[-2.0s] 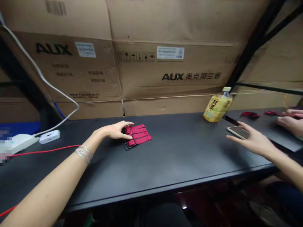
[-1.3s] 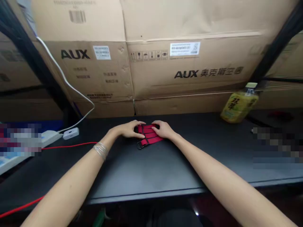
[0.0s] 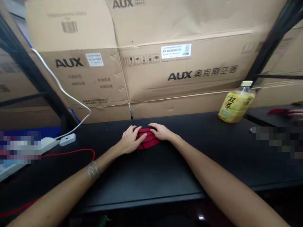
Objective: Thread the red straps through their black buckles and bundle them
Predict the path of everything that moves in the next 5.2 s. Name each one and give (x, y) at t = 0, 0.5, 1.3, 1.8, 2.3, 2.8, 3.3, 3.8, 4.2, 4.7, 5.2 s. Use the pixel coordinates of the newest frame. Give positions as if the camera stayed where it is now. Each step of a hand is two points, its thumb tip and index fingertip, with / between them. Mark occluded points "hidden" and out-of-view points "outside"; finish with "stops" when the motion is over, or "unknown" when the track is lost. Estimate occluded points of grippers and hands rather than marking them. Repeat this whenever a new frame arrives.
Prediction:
left hand: (145, 135)/(141, 127) (146, 144)/(141, 130) (132, 140)/(133, 135) (132, 140)/(134, 136) (132, 141)/(133, 136) (132, 141)/(133, 136) (132, 140)/(133, 135) (134, 141)/(133, 140) stops

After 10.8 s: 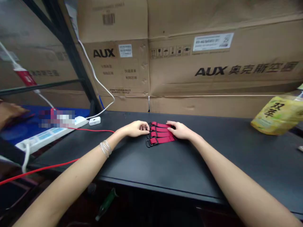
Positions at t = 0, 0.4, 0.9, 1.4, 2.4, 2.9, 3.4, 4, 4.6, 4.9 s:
left hand: (150, 133)/(149, 132) (150, 133)/(149, 132) (150, 133)/(149, 132) (150, 133)/(148, 133) (148, 133)/(147, 132) (150, 131)/(149, 131) (152, 129)/(150, 131) (154, 133)/(152, 131) (151, 139)/(152, 136) (150, 140)/(151, 135)
right hand: (169, 128)/(166, 123) (169, 128)/(166, 124) (168, 128)/(166, 123) (168, 128)/(166, 124) (168, 128)/(166, 124) (168, 128)/(166, 124) (169, 128)/(166, 123) (170, 128)/(166, 123) (171, 130)/(170, 127) (170, 138)/(167, 129)

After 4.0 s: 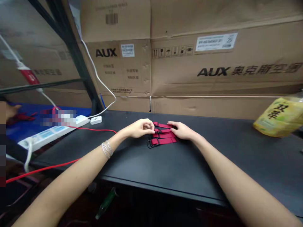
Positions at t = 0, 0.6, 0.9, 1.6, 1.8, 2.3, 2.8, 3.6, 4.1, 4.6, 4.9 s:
left hand: (155, 133)/(153, 131) (152, 139)/(153, 136) stops
right hand: (171, 129)/(167, 123) (173, 130)/(171, 128) (171, 138)/(168, 130) (172, 134)/(170, 128) (173, 138)/(170, 130) (174, 139)/(172, 135) (175, 139)/(172, 134) (173, 139)/(171, 134) stops

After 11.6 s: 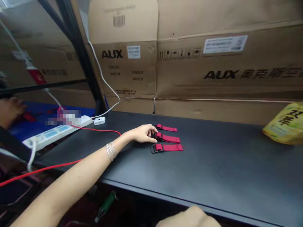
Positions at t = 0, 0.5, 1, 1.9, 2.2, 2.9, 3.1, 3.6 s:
left hand: (157, 143)/(157, 134) (157, 143)/(157, 134) (157, 143)/(157, 134) (158, 139)/(159, 133) (159, 134)/(157, 135) stops

